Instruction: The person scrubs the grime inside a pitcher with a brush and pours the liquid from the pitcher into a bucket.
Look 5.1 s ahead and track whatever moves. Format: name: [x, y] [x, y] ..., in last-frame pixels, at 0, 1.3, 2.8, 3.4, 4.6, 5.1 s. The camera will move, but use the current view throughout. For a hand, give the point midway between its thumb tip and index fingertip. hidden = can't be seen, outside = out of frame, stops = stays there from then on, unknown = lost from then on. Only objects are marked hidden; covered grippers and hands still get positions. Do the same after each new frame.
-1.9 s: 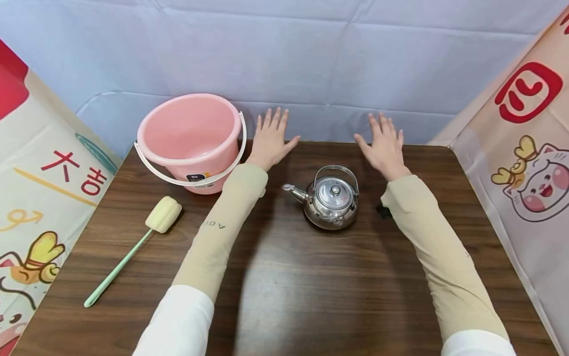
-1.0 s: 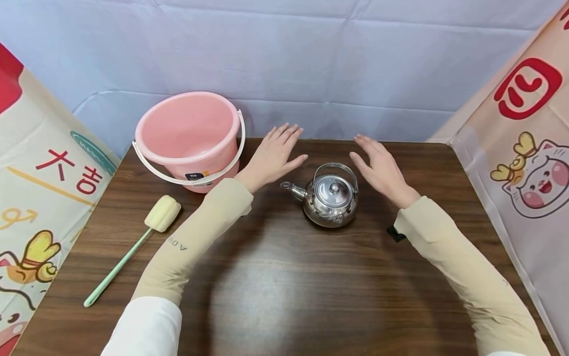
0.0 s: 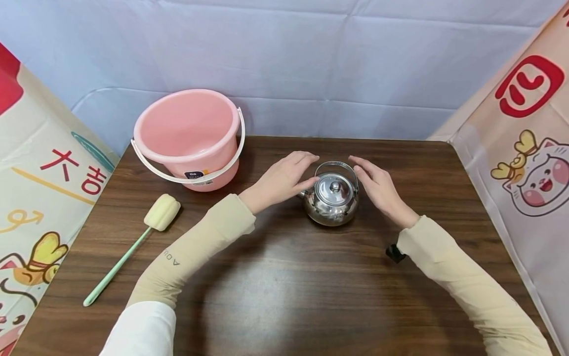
left hand: [325, 168] [344, 187] [346, 187] [345, 187] [349, 182] [346, 179]

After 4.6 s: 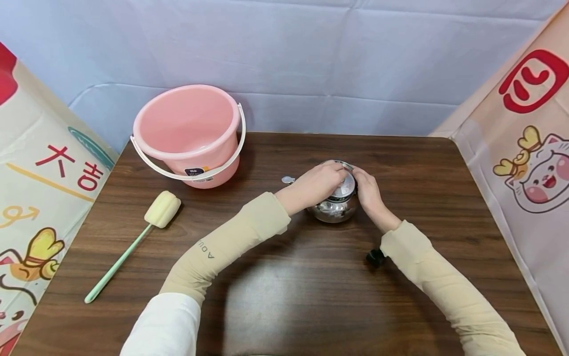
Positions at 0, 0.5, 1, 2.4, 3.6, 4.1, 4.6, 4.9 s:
round steel teapot lid: [338, 182] [336, 177] [326, 176] [282, 183] [263, 199] [260, 205] [259, 209] [258, 210]
left hand: [351, 179] [348, 176] [336, 174] [292, 179] [273, 197] [269, 203] [268, 208] [267, 209]

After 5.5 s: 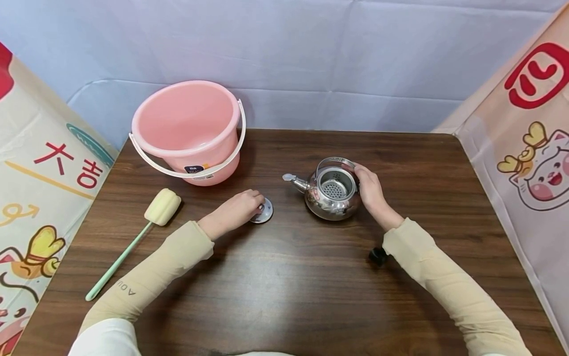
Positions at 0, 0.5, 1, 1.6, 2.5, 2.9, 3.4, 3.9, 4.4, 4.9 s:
left hand: [268, 208] [268, 208] [279, 199] [303, 190] [326, 189] [333, 191] [337, 197] [337, 198] stops

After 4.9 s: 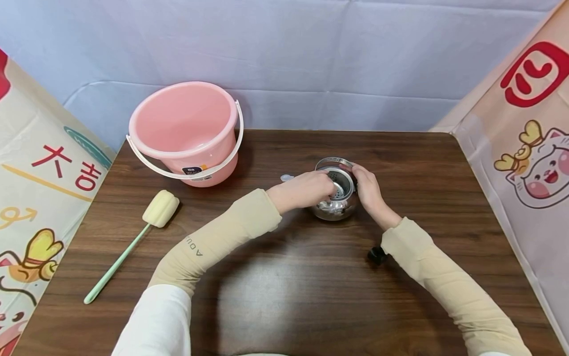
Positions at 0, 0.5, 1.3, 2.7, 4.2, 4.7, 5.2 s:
perforated steel tea strainer: [334, 184] [334, 184] [334, 184] [336, 178] [323, 172] [303, 172] [283, 171]
left hand: [334, 202] [330, 197] [332, 195] [333, 188] [316, 182] [296, 182] [275, 184]

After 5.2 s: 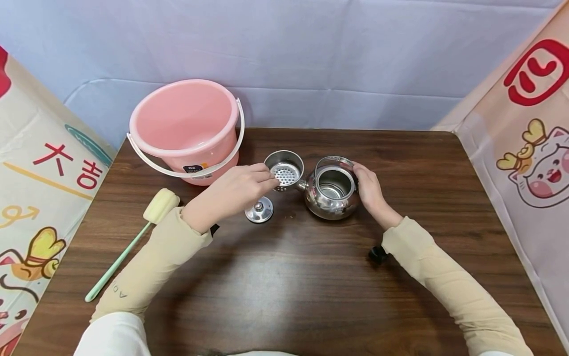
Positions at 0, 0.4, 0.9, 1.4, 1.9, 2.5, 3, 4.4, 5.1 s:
perforated steel tea strainer: [284, 170] [265, 173] [243, 183] [224, 194] [219, 205] [221, 212] stops
left hand: [276, 183] [261, 188] [239, 199] [222, 211] [217, 221] [216, 227] [217, 229] [187, 210] [153, 218]

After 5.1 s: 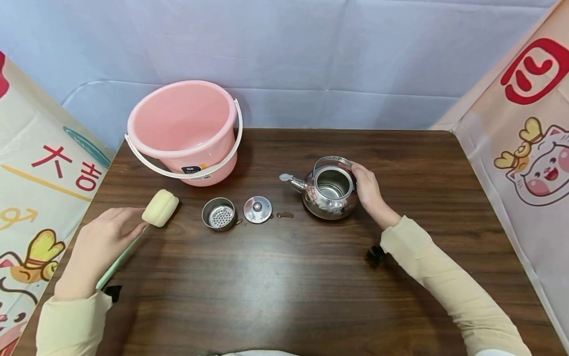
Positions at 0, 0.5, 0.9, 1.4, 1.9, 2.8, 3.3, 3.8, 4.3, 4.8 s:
sponge brush with green handle: [135, 240] [135, 240] [135, 240] [135, 240] [135, 240] [129, 232] [127, 227] [129, 223] [147, 213] [169, 201]
left hand: [151, 219] [140, 231] [138, 241] [133, 255] [130, 259] [119, 248] [117, 240] [121, 234] [141, 223] [165, 211]

